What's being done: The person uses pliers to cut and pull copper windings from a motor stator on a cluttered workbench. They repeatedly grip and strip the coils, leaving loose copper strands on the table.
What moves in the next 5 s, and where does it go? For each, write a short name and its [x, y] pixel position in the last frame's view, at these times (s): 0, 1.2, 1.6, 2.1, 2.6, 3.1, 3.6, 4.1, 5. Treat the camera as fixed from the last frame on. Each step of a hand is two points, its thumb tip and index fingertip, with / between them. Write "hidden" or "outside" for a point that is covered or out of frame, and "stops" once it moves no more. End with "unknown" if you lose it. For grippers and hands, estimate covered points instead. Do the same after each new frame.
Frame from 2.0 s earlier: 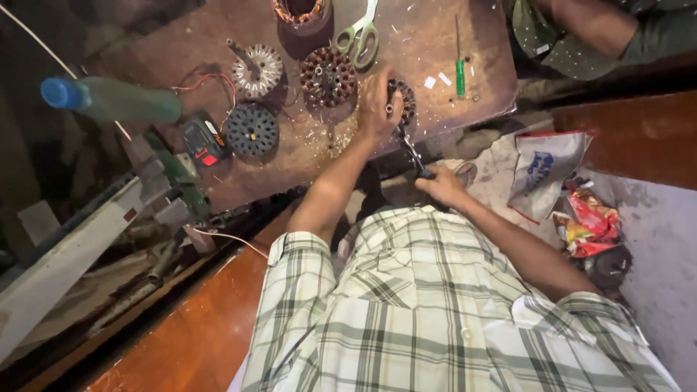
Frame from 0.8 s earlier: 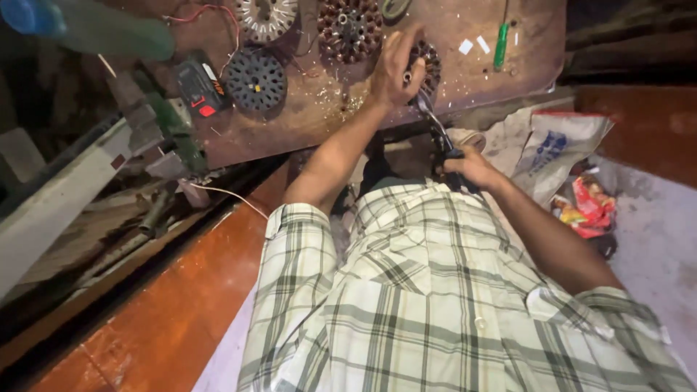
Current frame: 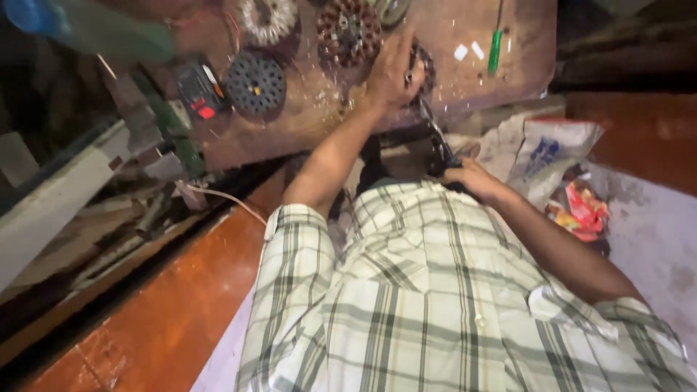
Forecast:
small dark copper-wound stator: [420, 70] [424, 87] [419, 83] [420, 77] [419, 82] [422, 84] [414, 79] [419, 82] [420, 86]
left hand: [418, 67]/[408, 23] [417, 78]/[419, 36] [409, 76]/[413, 32] [414, 73]/[410, 34] [416, 76]/[423, 37] [414, 80]/[421, 42] [408, 77]/[411, 33] [411, 80]/[414, 39] [410, 77]/[412, 33]
right hand: [445, 180]/[441, 182] [451, 174]/[451, 177] [440, 177]/[439, 177] [455, 182]/[450, 189] [449, 180]/[446, 185] [450, 180]/[447, 186] [442, 175]/[441, 174] [443, 173]/[444, 172] [434, 167]/[440, 169]

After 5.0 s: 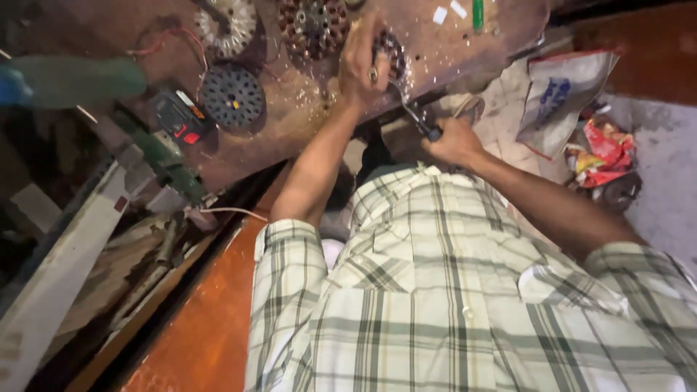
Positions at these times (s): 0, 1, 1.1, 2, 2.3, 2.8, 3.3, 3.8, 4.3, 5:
small dark copper-wound stator: [388, 60] [387, 45] [384, 54] [385, 49] [387, 41] [385, 43] [384, 42] [343, 71] stops
dark blue-handled metal snips: [424, 123] [428, 114] [426, 120] [422, 116] [419, 107] [426, 112] [447, 122] [444, 125] [361, 238] hidden
left hand: [379, 50]/[369, 3] [378, 47]/outside [376, 47]/outside [374, 48]/outside [378, 51]/outside [379, 44]/outside [391, 63]/[368, 17] [438, 153]/[415, 114] [361, 246]/[338, 240] [345, 229]/[347, 233]
right hand: [426, 140]/[433, 140] [432, 142]/[433, 146] [432, 141]/[434, 142] [430, 138]/[434, 139] [425, 136]/[434, 131] [425, 135]/[428, 143] [441, 149]/[443, 133] [450, 147]/[437, 147] [384, 257]/[383, 250] [321, 130]/[312, 114]

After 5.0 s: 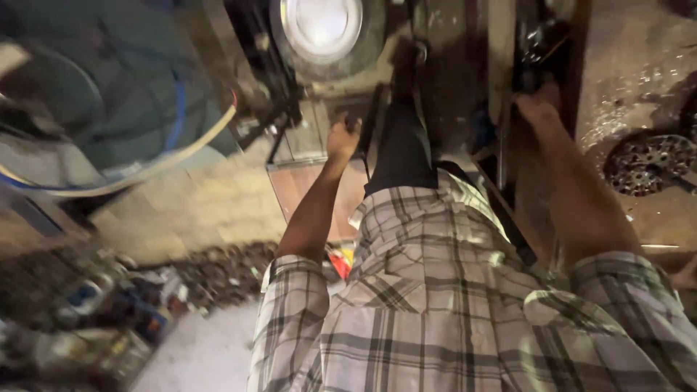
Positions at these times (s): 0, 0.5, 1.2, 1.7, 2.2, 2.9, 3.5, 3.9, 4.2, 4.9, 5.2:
small dark copper-wound stator: [650, 164] [650, 164] [650, 164] [650, 164] [650, 164] [544, 180] [528, 162] [534, 172] [530, 171] [524, 169] [530, 171]
red-handled pliers: hidden hidden hidden hidden hidden [450, 224] [479, 234] [506, 254] [534, 269] [502, 243] [505, 238]
left hand: [363, 116]/[350, 111] [403, 98]/[399, 91] [489, 45]/[490, 36] [521, 26]/[522, 14] [455, 92]/[453, 87] [545, 206]/[572, 191] [593, 196]/[572, 190] [573, 228]/[563, 215] [567, 228]/[564, 218] [543, 224]/[543, 217] [546, 231]/[549, 224]
right hand: [505, 89]/[530, 73] [485, 97]/[497, 79] [453, 178]/[455, 168] [431, 175]/[433, 154] [425, 161]/[433, 160] [430, 228]/[456, 220] [435, 231]/[446, 228] [470, 256]/[500, 260] [495, 287]/[524, 283] [478, 256]/[482, 245] [476, 252]/[477, 245]

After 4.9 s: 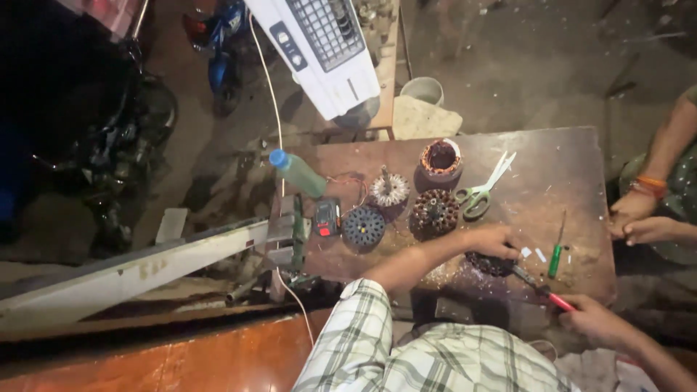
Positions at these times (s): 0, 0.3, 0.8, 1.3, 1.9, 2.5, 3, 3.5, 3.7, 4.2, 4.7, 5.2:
small dark copper-wound stator: [491, 260] [489, 257] [492, 262] [483, 266] [478, 250] [479, 252] [480, 253] [484, 248] [476, 256] [475, 251] stops
red-handled pliers: [547, 293] [534, 289] [524, 299] [521, 302] [542, 286] [536, 278] [523, 286] [529, 288] [550, 278] [539, 275] [529, 263] [513, 276]
left hand: [516, 256]/[516, 255] [516, 255]/[517, 252] [515, 260]/[519, 256] [510, 257]/[508, 251] [498, 236]/[498, 235] [505, 244]/[495, 243] [508, 248]/[499, 243] [496, 234]/[497, 234] [491, 240]/[492, 240] [493, 253]/[489, 255] [501, 238]/[498, 236] [494, 238]/[493, 237]
right hand: [562, 321]/[551, 313] [551, 321]/[545, 318] [528, 335]/[520, 324] [526, 309]/[520, 296] [557, 321]/[556, 299] [555, 302]/[556, 286] [529, 303]/[524, 298] [544, 309]/[539, 293] [568, 307]/[564, 284] [554, 309]/[554, 282] [541, 289]/[537, 276] [529, 299]/[522, 278]

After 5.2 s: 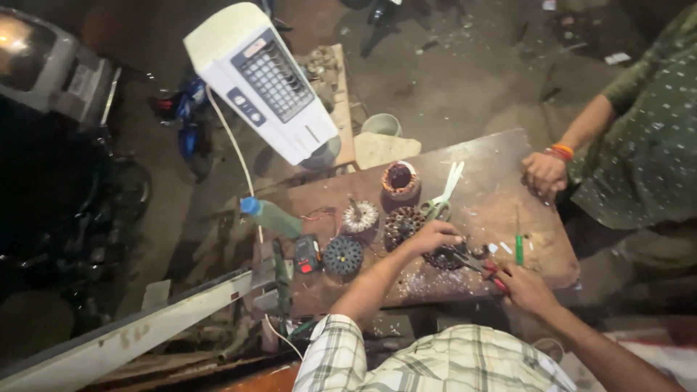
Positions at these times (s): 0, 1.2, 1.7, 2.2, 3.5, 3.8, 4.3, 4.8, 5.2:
red-handled pliers: [486, 270] [498, 253] [490, 256] [474, 258] [486, 257] [481, 265] [499, 268] [489, 252] [487, 249]
right hand: [506, 289]/[494, 271] [526, 277]/[515, 259] [516, 279]/[506, 264] [488, 267]/[482, 266] [509, 274]/[504, 258] [497, 288]/[496, 282] [509, 282]/[505, 272] [510, 266]/[510, 254] [502, 273]/[495, 268]

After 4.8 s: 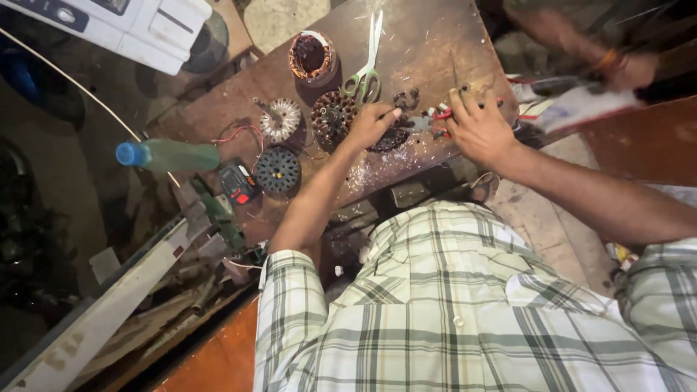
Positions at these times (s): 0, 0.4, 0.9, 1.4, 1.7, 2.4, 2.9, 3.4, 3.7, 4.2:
small dark copper-wound stator: [387, 133] [383, 126] [384, 130] [383, 125] [381, 125] [383, 121] [386, 130] [379, 124] [367, 116] [380, 125]
red-handled pliers: [435, 123] [432, 119] [440, 130] [438, 118] [435, 129] [455, 94] [442, 117] [430, 125] [415, 120] [439, 117]
left hand: [398, 113]/[393, 118] [397, 109]/[394, 111] [384, 105]/[388, 100] [394, 111]/[395, 111] [395, 110]/[391, 110] [385, 107]/[386, 100] [395, 108]/[392, 113] [394, 105]/[386, 109] [382, 101]/[381, 102] [391, 112]/[387, 108]
right hand: [459, 132]/[457, 118] [452, 142]/[444, 138] [455, 139]/[451, 132] [465, 143]/[457, 126] [450, 155]/[439, 150] [469, 110]/[467, 95] [465, 124]/[462, 110] [444, 147]/[431, 145] [429, 133]/[423, 127] [459, 129]/[454, 128]

